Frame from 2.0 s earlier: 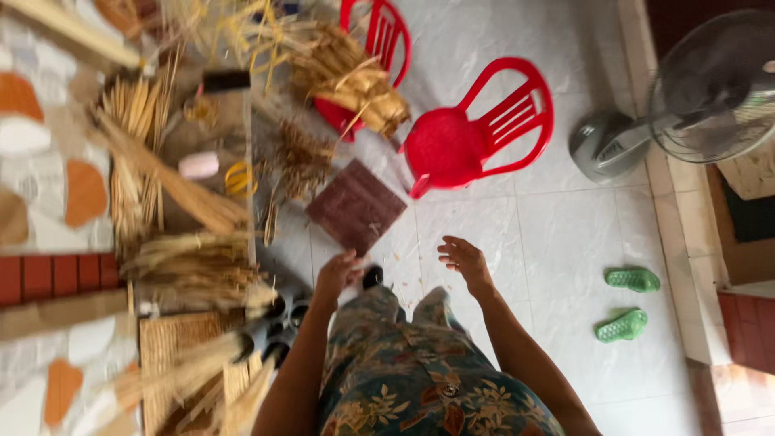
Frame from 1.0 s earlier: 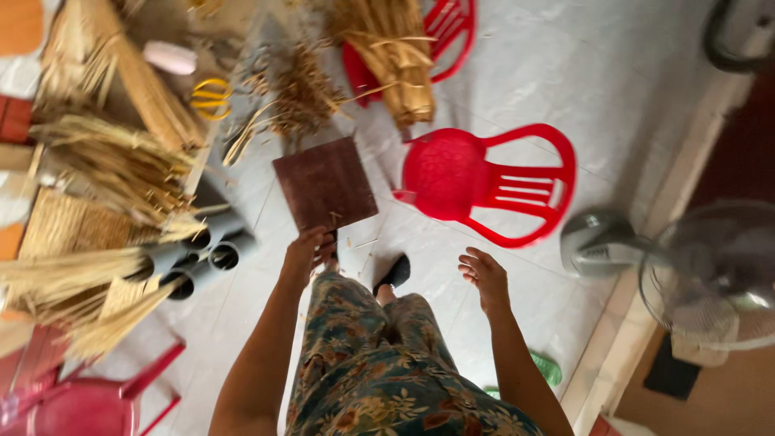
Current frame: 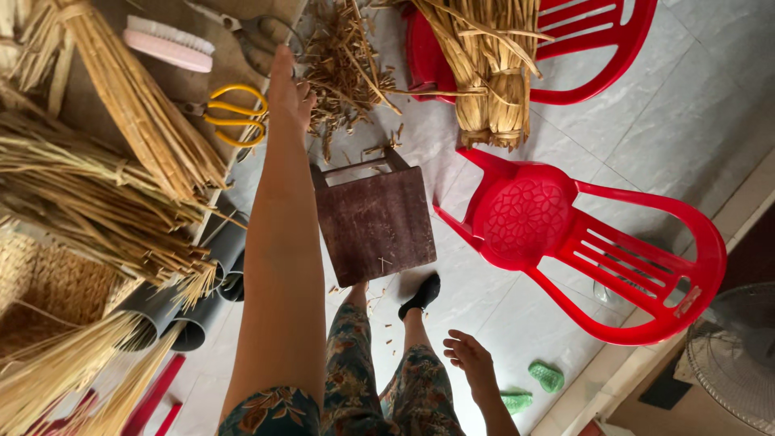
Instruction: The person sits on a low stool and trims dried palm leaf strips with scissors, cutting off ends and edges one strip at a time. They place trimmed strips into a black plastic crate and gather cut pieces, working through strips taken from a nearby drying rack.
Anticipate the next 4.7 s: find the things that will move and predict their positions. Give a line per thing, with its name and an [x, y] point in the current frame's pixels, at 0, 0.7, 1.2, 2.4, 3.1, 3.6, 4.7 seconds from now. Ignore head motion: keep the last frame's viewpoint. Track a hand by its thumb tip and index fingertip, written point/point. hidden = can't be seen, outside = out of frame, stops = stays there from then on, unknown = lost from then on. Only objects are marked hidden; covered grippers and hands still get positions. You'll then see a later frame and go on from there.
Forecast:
large dark metal scissors: [252, 34] [263, 69] [455, 259] outside outside outside outside
left hand: [283, 22]/[279, 32] [271, 83]/[273, 79] [445, 324]/[454, 313] outside outside outside outside
right hand: [454, 335]/[446, 326] [448, 310]/[440, 300] [473, 291]/[476, 260] outside outside outside outside

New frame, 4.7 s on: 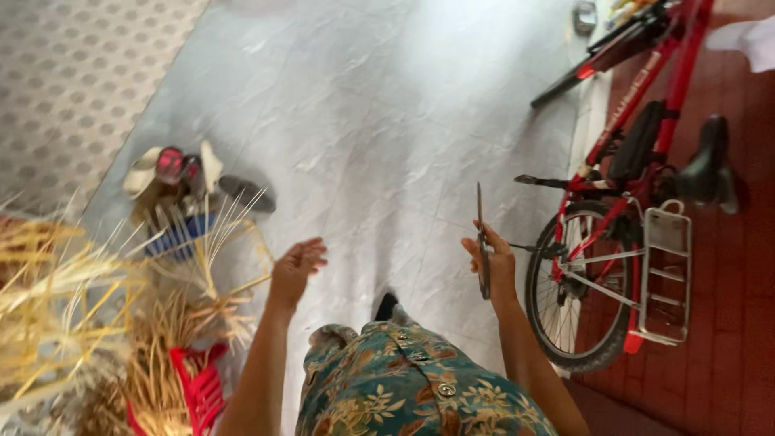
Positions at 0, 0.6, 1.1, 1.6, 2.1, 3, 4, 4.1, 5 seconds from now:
large dark metal scissors: [482, 246] [462, 165] [363, 152] [274, 258] [249, 348] [415, 197] [548, 24] [556, 17] outside
small red plastic chair: outside outside outside outside outside outside [361, 31] outside outside
left hand: [314, 254]/[320, 244] [366, 171]/[369, 166] [283, 301]/[276, 291] outside outside outside outside outside outside
right hand: [463, 241]/[475, 224] [449, 160]/[452, 151] [349, 158]/[341, 150] [262, 267]/[254, 258] [234, 363]/[230, 341] [401, 201]/[400, 183] [539, 12]/[532, 15] [549, 7]/[541, 11] outside

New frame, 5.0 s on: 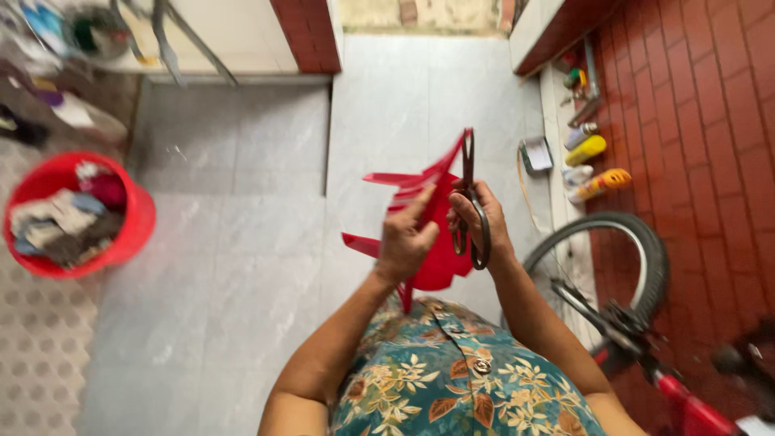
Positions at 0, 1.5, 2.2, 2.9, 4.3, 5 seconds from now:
large dark metal scissors: [470, 203] outside outside outside outside outside
small red plastic chair: [424, 224] outside outside outside outside outside
left hand: [431, 223]/[431, 181] outside outside outside outside outside
right hand: [453, 195]/[454, 188] outside outside outside outside outside

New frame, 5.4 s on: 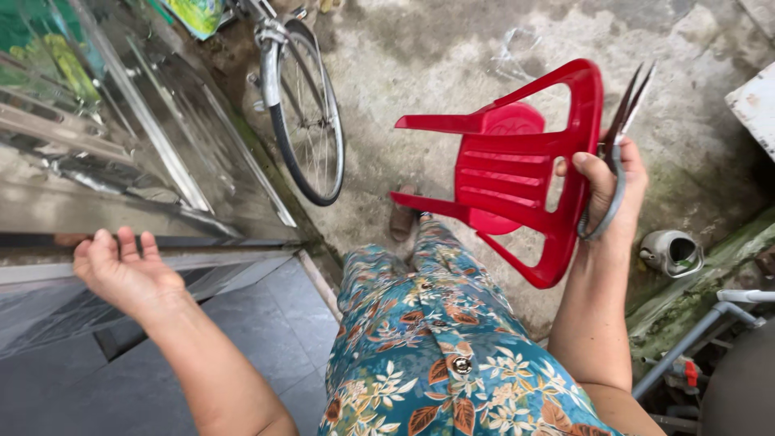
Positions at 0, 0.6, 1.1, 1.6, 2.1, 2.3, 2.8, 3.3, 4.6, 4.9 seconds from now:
large dark metal scissors: [612, 151] [608, 143] [691, 131] outside outside outside outside outside outside outside
small red plastic chair: [515, 172] [506, 181] [579, 157] [679, 108] [750, 17] outside outside outside outside outside
left hand: [99, 238]/[82, 243] [93, 244]/[68, 257] [285, 138]/[274, 132] [447, 80]/[445, 75] [492, 8]/[487, 6] outside outside outside outside outside
right hand: [580, 155]/[596, 135] [579, 143]/[589, 128] [662, 131]/[676, 118] [769, 74]/outside outside outside outside outside outside outside

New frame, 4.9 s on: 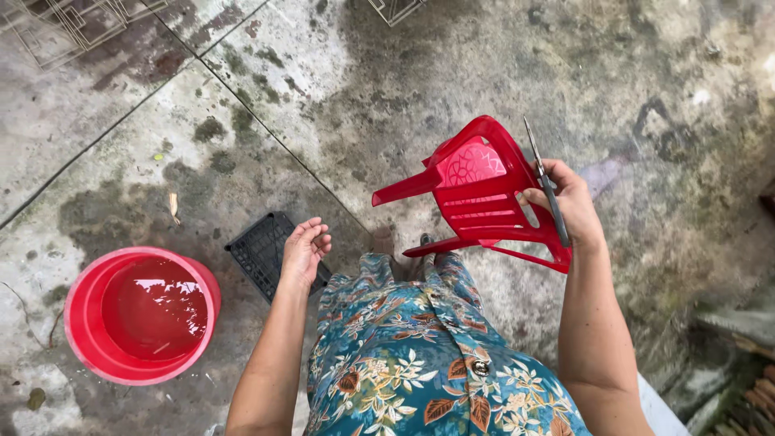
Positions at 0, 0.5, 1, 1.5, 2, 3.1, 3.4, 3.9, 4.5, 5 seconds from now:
large dark metal scissors: [545, 182] [507, 51] [470, 111] [490, 125] [480, 114] outside outside outside outside outside
small red plastic chair: [482, 196] [468, 88] [467, 70] [469, 79] [467, 72] [418, 6] stops
left hand: [315, 228]/[317, 222] [338, 199]/[335, 196] [341, 192]/[338, 191] [289, 90]/[289, 89] [290, 51]/[292, 51] [362, 29]/[359, 29] [361, 26]/[360, 23] [347, 23]/[347, 21] [349, 16]/[348, 14] outside
right hand: [526, 195]/[532, 171] [502, 65]/[504, 39] [476, 111]/[474, 104] [478, 118]/[485, 113] [474, 106]/[481, 105] outside outside outside outside outside

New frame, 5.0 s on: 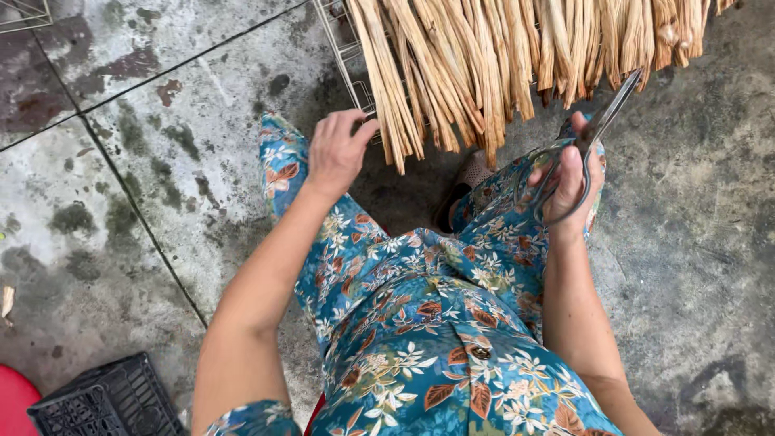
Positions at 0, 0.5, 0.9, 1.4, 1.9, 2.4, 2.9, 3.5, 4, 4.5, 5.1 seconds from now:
large dark metal scissors: [582, 145] [590, 190] [569, 196] [547, 226] [527, 286] [527, 295] [524, 302] [527, 311] [545, 290] [702, 316] [620, 286]
dried palm leaf strip: hidden [369, 50] [197, 80] [403, 233] [501, 253] [495, 279] [490, 287] [502, 305] [503, 296] [588, 297] [422, 293]
left hand: [365, 137]/[374, 125] [385, 128]/[387, 119] [194, 98]/[174, 81] [406, 228]/[416, 217] [487, 265]/[496, 244] [496, 272]/[505, 262] [499, 285]/[501, 269] [511, 293]/[507, 289] [515, 289]/[513, 278] [511, 270]/[535, 283] [404, 233]/[420, 203]
right hand: [571, 151]/[576, 122] [589, 197]/[583, 160] [558, 202]/[561, 163] [515, 259]/[536, 191] [477, 316]/[531, 245] [479, 320]/[533, 259] [479, 330]/[532, 271] [480, 338]/[531, 273] [499, 316]/[534, 261] [633, 317]/[671, 280] [579, 294]/[604, 252]

